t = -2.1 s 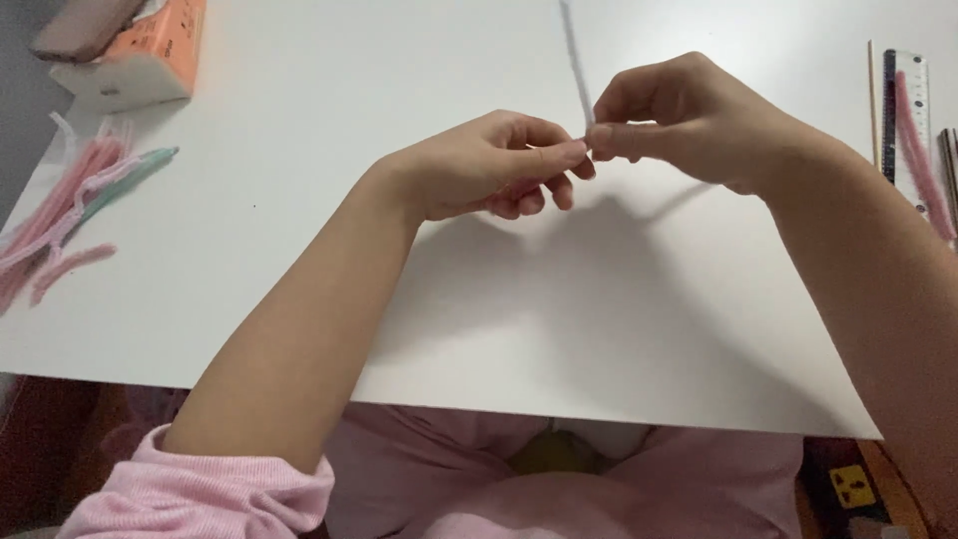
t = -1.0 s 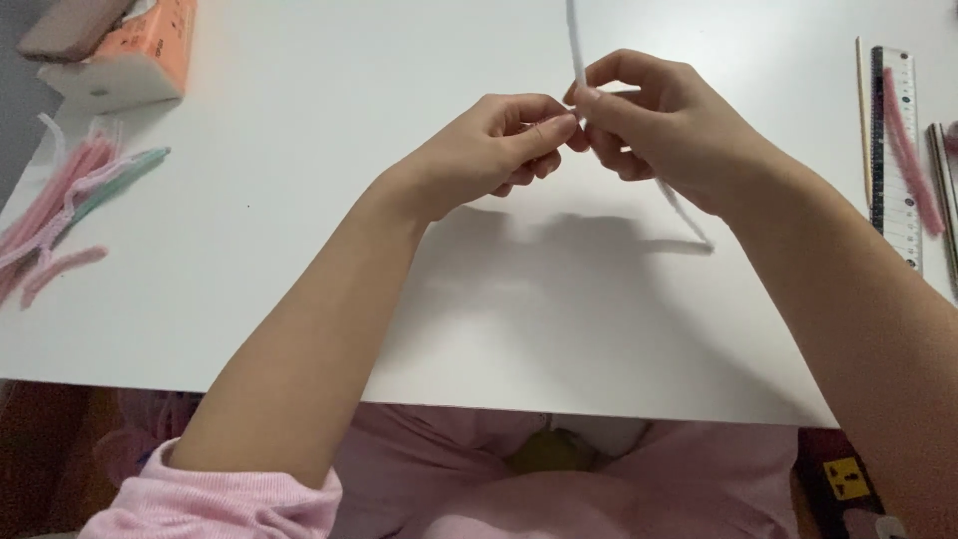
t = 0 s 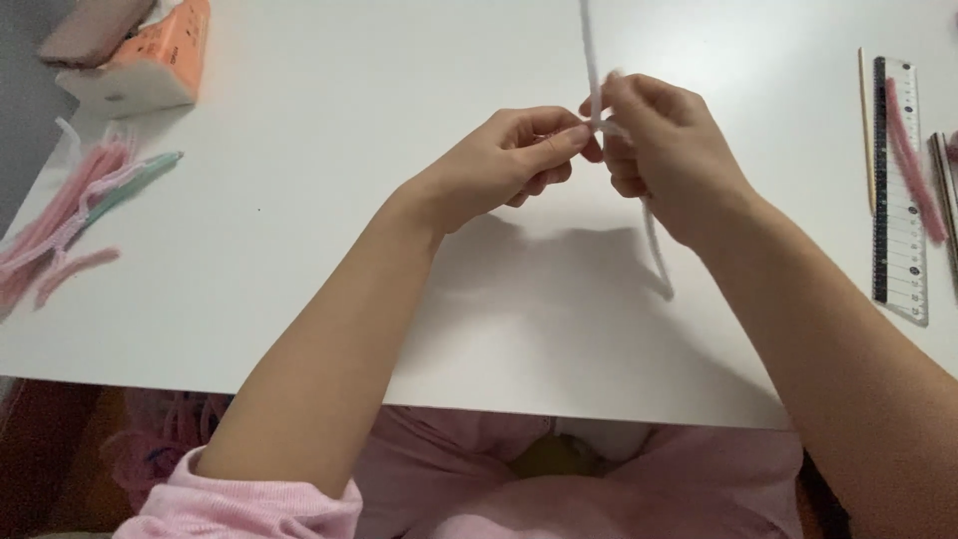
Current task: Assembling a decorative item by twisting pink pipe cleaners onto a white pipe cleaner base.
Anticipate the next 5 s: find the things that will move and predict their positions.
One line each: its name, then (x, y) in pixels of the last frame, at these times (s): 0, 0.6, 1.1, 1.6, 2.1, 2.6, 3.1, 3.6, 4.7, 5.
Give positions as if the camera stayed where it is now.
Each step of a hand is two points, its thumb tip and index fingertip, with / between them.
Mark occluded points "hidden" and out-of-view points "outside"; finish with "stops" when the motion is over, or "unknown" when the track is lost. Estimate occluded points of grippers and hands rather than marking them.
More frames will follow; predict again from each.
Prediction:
white pipe cleaner with pink strands: (594, 127) (595, 137) (599, 106) (592, 119) (585, 123) (583, 130) (583, 126) (584, 119) (558, 118) (560, 124)
left hand: (588, 132)/(590, 168) (585, 141)/(580, 167) (589, 98)/(608, 141) (594, 128)/(582, 146) (582, 120)/(598, 150) (580, 132)/(589, 154) (577, 129)/(573, 174) (565, 110)/(564, 123) (558, 106)/(558, 122) (559, 110)/(560, 129)
right hand: (605, 84)/(596, 127) (600, 136)/(611, 150) (603, 92)/(609, 106) (599, 106)/(613, 118) (594, 108)/(597, 126) (587, 112)/(593, 136) (594, 112)/(604, 131) (601, 92)/(593, 105) (588, 108)/(589, 115) (588, 134)/(583, 138)

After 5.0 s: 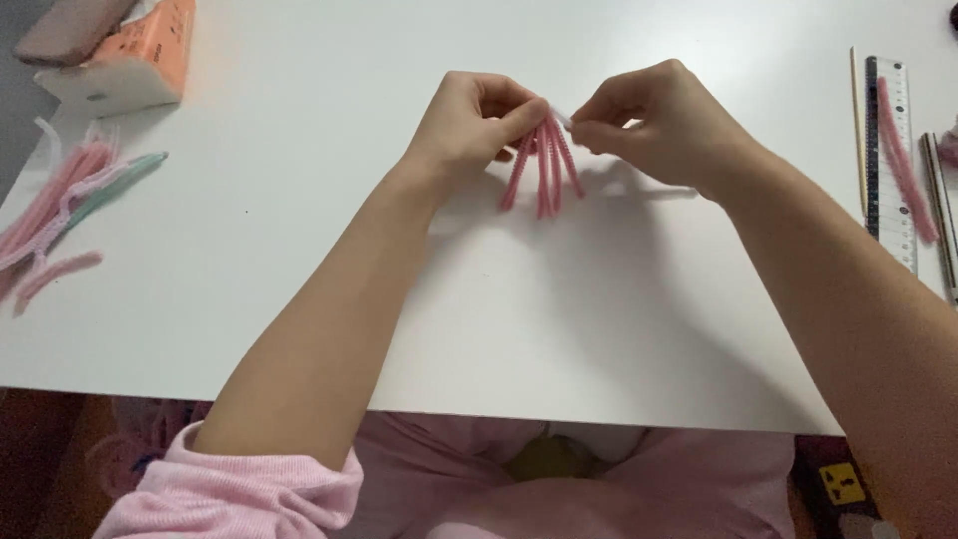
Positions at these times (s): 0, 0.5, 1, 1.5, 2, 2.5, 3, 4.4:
white pipe cleaner with pink strands: (548, 121) (570, 111) (585, 126) (587, 115) (586, 119) (592, 115) (592, 110) (577, 109)
left hand: (547, 107)/(548, 127) (536, 94)/(517, 106) (566, 120)/(557, 148) (552, 99)/(532, 131) (437, 27)/(432, 45) (580, 121)/(567, 133) (600, 128)/(585, 131) (568, 114)/(574, 129)
right hand: (575, 132)/(571, 135) (574, 109)/(576, 125) (578, 118)/(579, 134) (587, 129)/(579, 138) (593, 133)/(571, 129) (590, 130)/(575, 123) stops

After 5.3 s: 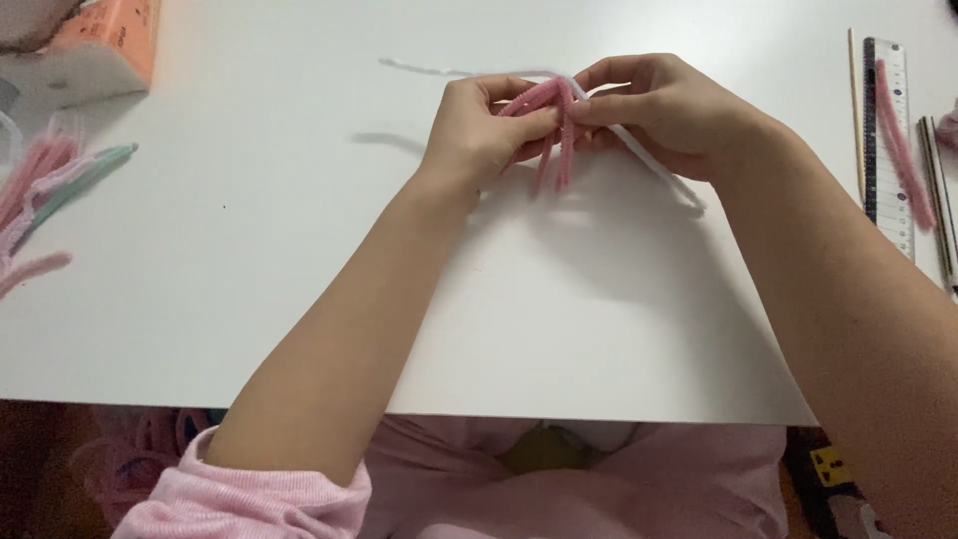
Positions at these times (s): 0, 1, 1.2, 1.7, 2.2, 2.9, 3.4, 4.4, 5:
white pipe cleaner with pink strands: (563, 91) (555, 81) (558, 77) (549, 71) (541, 65) (540, 88) (541, 85) (549, 110) (534, 84)
left hand: (565, 117)/(564, 106) (547, 87)/(520, 109) (541, 85)/(532, 114) (557, 111)/(547, 123) (561, 118)/(536, 93) (529, 72)/(526, 98) (509, 101)/(520, 126) (548, 109)/(555, 97) (529, 88)/(531, 70)
right hand: (571, 110)/(565, 106) (559, 97)/(578, 117) (562, 100)/(571, 112) (566, 100)/(548, 101) (555, 99)/(537, 95) (539, 73)/(539, 106) (546, 85)/(541, 103) (547, 105)/(575, 143) (549, 98)/(556, 113)

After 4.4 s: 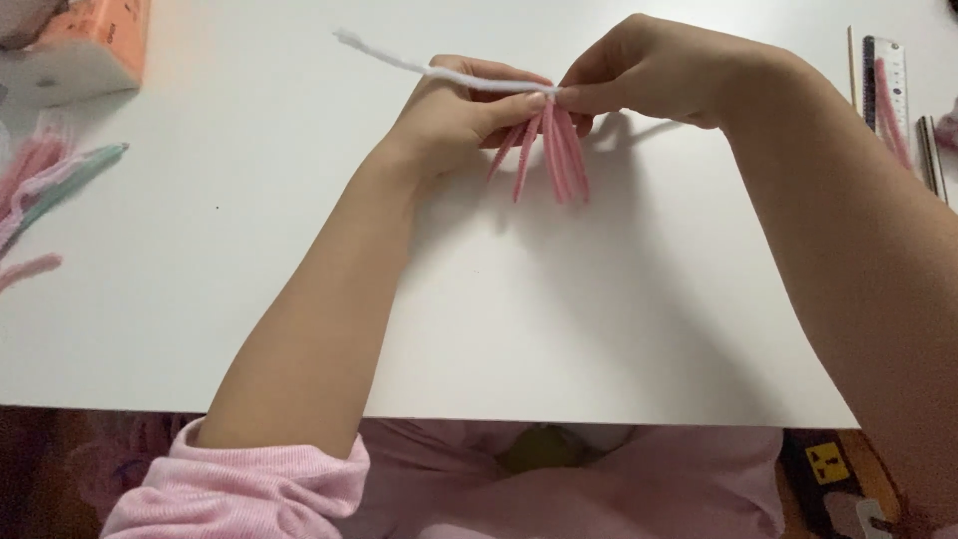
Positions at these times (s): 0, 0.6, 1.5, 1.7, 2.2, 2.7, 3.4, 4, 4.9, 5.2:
white pipe cleaner with pink strands: (551, 105) (535, 79) (539, 84) (539, 86) (540, 86) (550, 85) (545, 89) (534, 74) (542, 88) (541, 99)
left hand: (550, 104)/(557, 92) (531, 82)/(533, 64) (540, 77)/(543, 72) (543, 80)/(544, 73) (536, 81)/(545, 63) (545, 93)/(550, 66) (539, 114)/(542, 74) (535, 77)/(542, 78) (543, 69)/(545, 99) (546, 86)/(547, 102)
right hand: (549, 101)/(578, 139) (551, 93)/(558, 108) (566, 106)/(576, 110) (570, 95)/(573, 93) (533, 112)/(562, 102) (546, 109)/(574, 100) (552, 119)/(576, 106) (529, 131)/(545, 134) (549, 96)/(550, 124) (584, 106)/(579, 126)

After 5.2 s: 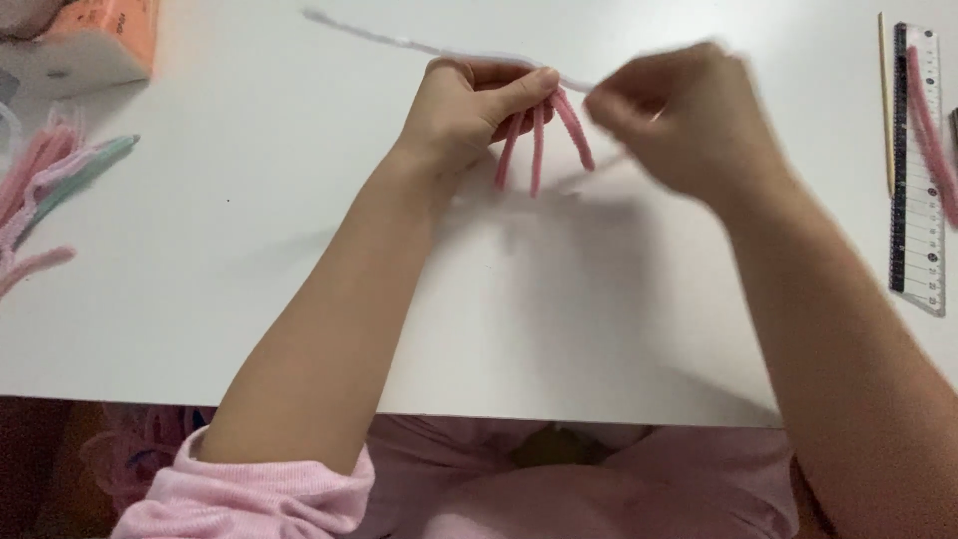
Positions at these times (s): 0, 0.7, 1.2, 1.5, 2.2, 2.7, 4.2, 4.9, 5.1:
white pipe cleaner with pink strands: (552, 91) (570, 106) (566, 93) (566, 94) (572, 105) (582, 81) (581, 82) (571, 83) (565, 82)
left hand: (558, 78)/(558, 95) (560, 116)/(550, 88) (530, 98)/(531, 111) (535, 80)/(526, 101) (528, 98)/(522, 91) (524, 104)/(492, 40) (528, 78)/(508, 102) (516, 46)/(522, 76) (547, 70)/(548, 75)
right hand: (598, 99)/(592, 120) (570, 108)/(583, 122) (555, 96)/(578, 114) (560, 98)/(569, 116) (581, 116)/(576, 125) (585, 87)/(581, 89) (582, 88)/(581, 95) (573, 90)/(571, 98) (561, 82)/(563, 107)

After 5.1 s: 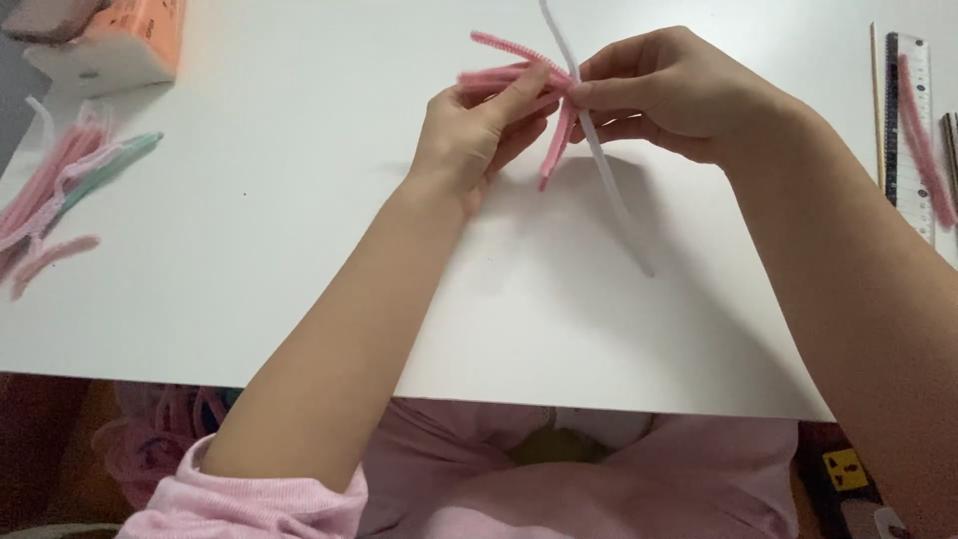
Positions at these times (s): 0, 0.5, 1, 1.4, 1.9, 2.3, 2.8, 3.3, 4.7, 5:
white pipe cleaner with pink strands: (569, 88) (565, 85) (565, 77) (569, 64) (568, 66) (554, 70) (542, 81) (545, 54) (544, 72) (550, 70)
left hand: (552, 77)/(553, 83) (547, 58)/(539, 81) (551, 71)/(520, 84) (558, 109)/(531, 125) (498, 55)/(476, 57) (483, 58)/(477, 51) (504, 48)/(482, 66) (550, 119)/(530, 126) (484, 67)/(455, 74) (495, 76)/(509, 87)
right hand: (566, 89)/(568, 113) (560, 84)/(569, 105) (566, 78)/(576, 86) (566, 62)/(570, 73) (566, 62)/(565, 71) (554, 71)/(557, 78) (538, 79)/(542, 91) (544, 52)/(546, 67) (544, 80)/(538, 80) (549, 79)/(541, 75)

